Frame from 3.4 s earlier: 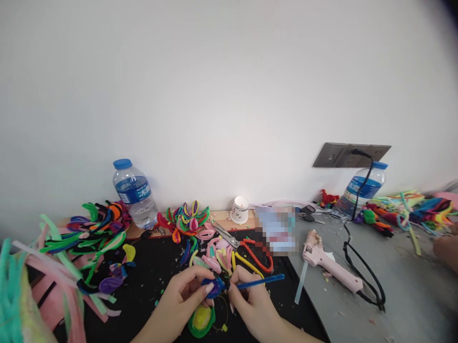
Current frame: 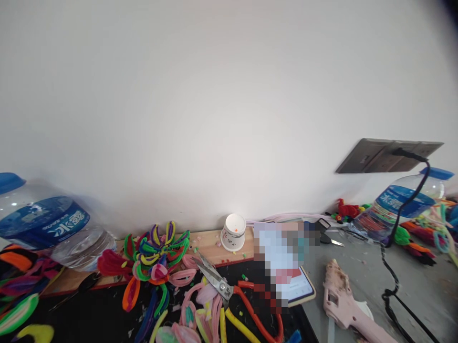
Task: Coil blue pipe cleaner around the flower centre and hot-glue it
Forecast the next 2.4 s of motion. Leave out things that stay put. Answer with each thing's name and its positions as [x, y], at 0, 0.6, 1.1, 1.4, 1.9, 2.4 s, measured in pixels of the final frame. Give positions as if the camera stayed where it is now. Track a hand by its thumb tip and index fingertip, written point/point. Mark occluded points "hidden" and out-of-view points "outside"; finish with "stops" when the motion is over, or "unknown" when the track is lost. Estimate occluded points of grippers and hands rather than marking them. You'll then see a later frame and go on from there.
blue pipe cleaner coiled around a flower centre: [294, 337] hidden hidden hidden outside outside
smartphone with lit timer screen: [283, 265] [283, 265] [274, 253] [276, 259] [260, 333] outside
right hand: [314, 303]/[321, 309] [278, 331]/[275, 329] [282, 278]/[284, 241] [287, 289]/[291, 257] outside/[284, 322] outside

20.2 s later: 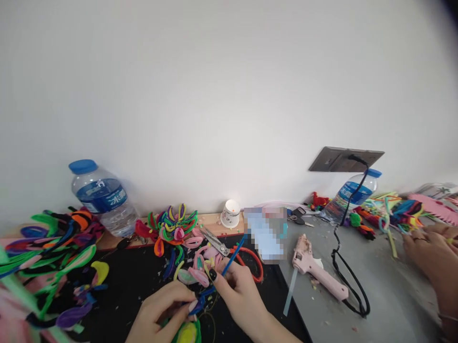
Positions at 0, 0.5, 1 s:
blue pipe cleaner coiled around a flower centre: [203, 300] [199, 303] [193, 298]
left hand: [192, 305]/[194, 308] [192, 300]/[190, 295] [194, 292]/[188, 293]
right hand: [211, 274]/[215, 284] [215, 296]/[221, 315] [213, 303]/[219, 320]

